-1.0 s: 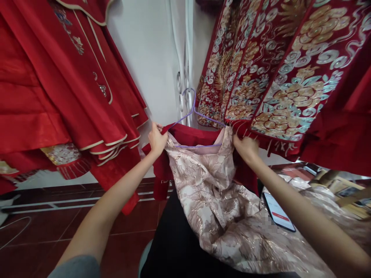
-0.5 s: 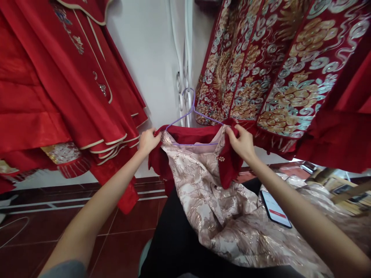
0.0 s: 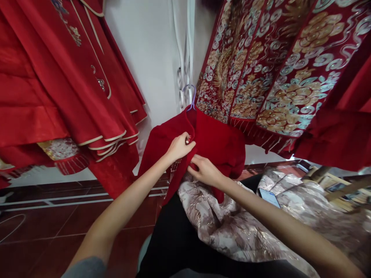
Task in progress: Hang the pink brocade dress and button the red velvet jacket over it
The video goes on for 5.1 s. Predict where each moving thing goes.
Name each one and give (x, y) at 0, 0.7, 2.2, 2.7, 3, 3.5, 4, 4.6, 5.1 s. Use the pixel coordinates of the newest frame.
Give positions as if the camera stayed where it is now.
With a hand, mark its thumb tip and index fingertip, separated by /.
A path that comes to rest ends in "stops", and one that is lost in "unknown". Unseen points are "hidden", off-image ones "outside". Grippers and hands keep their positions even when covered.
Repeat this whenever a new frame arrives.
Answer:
red velvet jacket: (200, 145) (203, 148) (200, 155) (198, 153) (198, 154) (202, 148) (198, 150) stops
left hand: (193, 142)/(190, 143) (193, 143)/(191, 142) (196, 145)/(199, 144) (191, 140)/(196, 139) (192, 139)/(197, 141) (194, 144)/(201, 143) (178, 152)/(182, 151) (176, 155)/(178, 152) (180, 155)/(177, 151)
right hand: (188, 168)/(189, 169) (206, 145)/(207, 139) (200, 144)/(205, 141) (197, 160)/(200, 146) (202, 165)/(202, 148) (225, 151)/(226, 145) (205, 172)/(201, 160) (183, 157)/(183, 152) (183, 153)/(183, 149)

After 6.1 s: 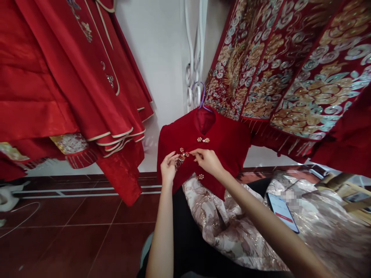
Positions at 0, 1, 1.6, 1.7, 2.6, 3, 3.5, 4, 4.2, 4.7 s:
left hand: (176, 157)/(177, 154) (189, 180)/(182, 175) (195, 183)/(193, 178) (194, 182)/(193, 178) (192, 179)/(193, 175) (193, 181)/(192, 177) (195, 181)/(194, 178) (197, 180)/(193, 178) (197, 179)/(194, 178) (184, 156)/(185, 155)
right hand: (196, 155)/(190, 155) (203, 176)/(202, 174) (198, 178)/(194, 177) (197, 178)/(193, 176) (200, 177)/(197, 173) (207, 167)/(204, 165) (204, 177)/(203, 177) (197, 180)/(200, 179) (197, 180)/(200, 179) (205, 183)/(207, 182)

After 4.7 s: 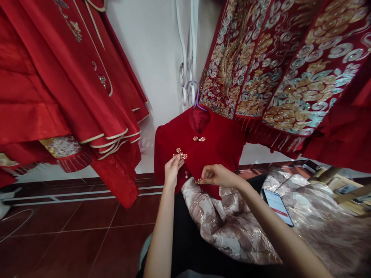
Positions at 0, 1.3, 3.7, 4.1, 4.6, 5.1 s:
pink brocade dress: (217, 215) (217, 215) (217, 215) (216, 204) (217, 206) (217, 210)
red velvet jacket: (200, 151) (208, 149) (200, 126) (227, 187) stops
left hand: (180, 156)/(181, 155) (202, 140)/(201, 139) (176, 130)/(174, 132) (164, 129)/(163, 129) (157, 126)/(157, 134) (163, 146)/(164, 151)
right hand: (201, 182)/(203, 180) (222, 190)/(222, 186) (230, 125)/(233, 121) unknown

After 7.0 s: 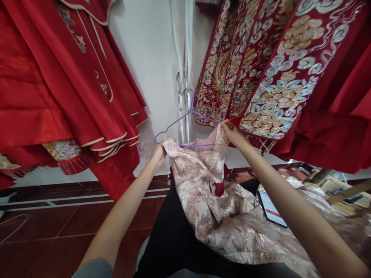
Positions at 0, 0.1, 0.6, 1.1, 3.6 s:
left hand: (168, 138)/(170, 140) (165, 137)/(169, 139) (151, 147)/(150, 149) (153, 134)/(153, 133) unknown

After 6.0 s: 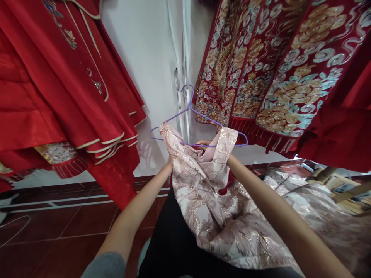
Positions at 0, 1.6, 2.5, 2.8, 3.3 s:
red velvet jacket: (226, 185) (197, 139) (197, 134) (195, 133) (198, 133)

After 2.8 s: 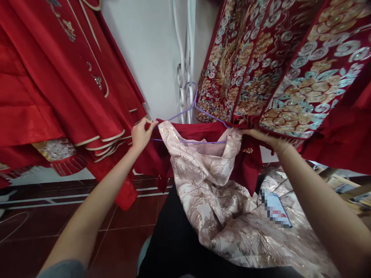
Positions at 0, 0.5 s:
left hand: (155, 122)/(151, 125) (180, 138)/(178, 142)

